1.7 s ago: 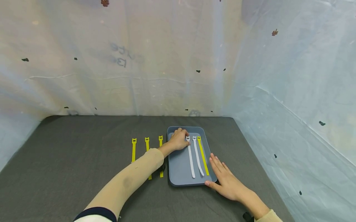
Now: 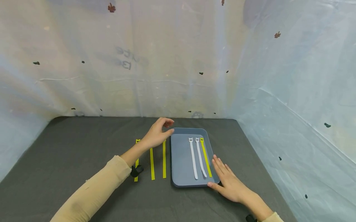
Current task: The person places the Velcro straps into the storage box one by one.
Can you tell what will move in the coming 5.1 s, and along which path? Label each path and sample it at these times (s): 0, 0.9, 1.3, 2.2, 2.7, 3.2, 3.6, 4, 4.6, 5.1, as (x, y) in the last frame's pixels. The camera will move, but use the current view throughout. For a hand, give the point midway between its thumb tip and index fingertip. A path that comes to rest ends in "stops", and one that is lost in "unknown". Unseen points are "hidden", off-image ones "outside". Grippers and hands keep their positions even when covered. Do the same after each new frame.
left hand: (171, 127) (138, 135) (136, 141) (136, 144) (136, 146) (135, 147) (135, 148) (136, 144) (136, 141) (138, 138)

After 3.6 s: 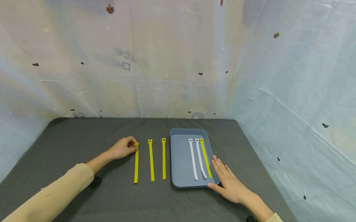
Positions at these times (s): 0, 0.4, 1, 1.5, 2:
yellow Velcro strap: (136, 162) (137, 161) (137, 159) (139, 158) (144, 152)
left hand: (135, 148) (135, 145) (136, 142) (138, 139) (143, 133)

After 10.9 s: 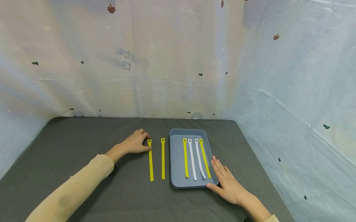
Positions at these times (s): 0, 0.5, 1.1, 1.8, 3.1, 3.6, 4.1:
yellow Velcro strap: (151, 160) (151, 160) (151, 160) (152, 161) (153, 151) (157, 145) (168, 145)
left hand: (149, 144) (148, 145) (149, 145) (150, 144) (154, 135) (159, 131) (170, 130)

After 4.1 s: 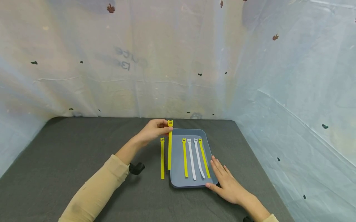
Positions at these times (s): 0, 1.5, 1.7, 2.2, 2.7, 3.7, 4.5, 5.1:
yellow Velcro strap: (170, 146) (181, 159) stops
left hand: (170, 130) (182, 141) (182, 142) (181, 143) (182, 143) (180, 142) (181, 141) (176, 134)

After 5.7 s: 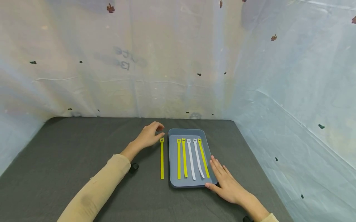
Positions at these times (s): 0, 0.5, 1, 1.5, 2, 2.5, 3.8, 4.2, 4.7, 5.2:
yellow Velcro strap: (162, 158) (162, 158) (162, 158) (162, 158) (162, 158) (162, 159) (162, 156) (162, 150) (164, 146) (170, 146)
left hand: (162, 132) (160, 138) (160, 141) (159, 142) (159, 142) (159, 143) (162, 138) (163, 133) (164, 129) (169, 128)

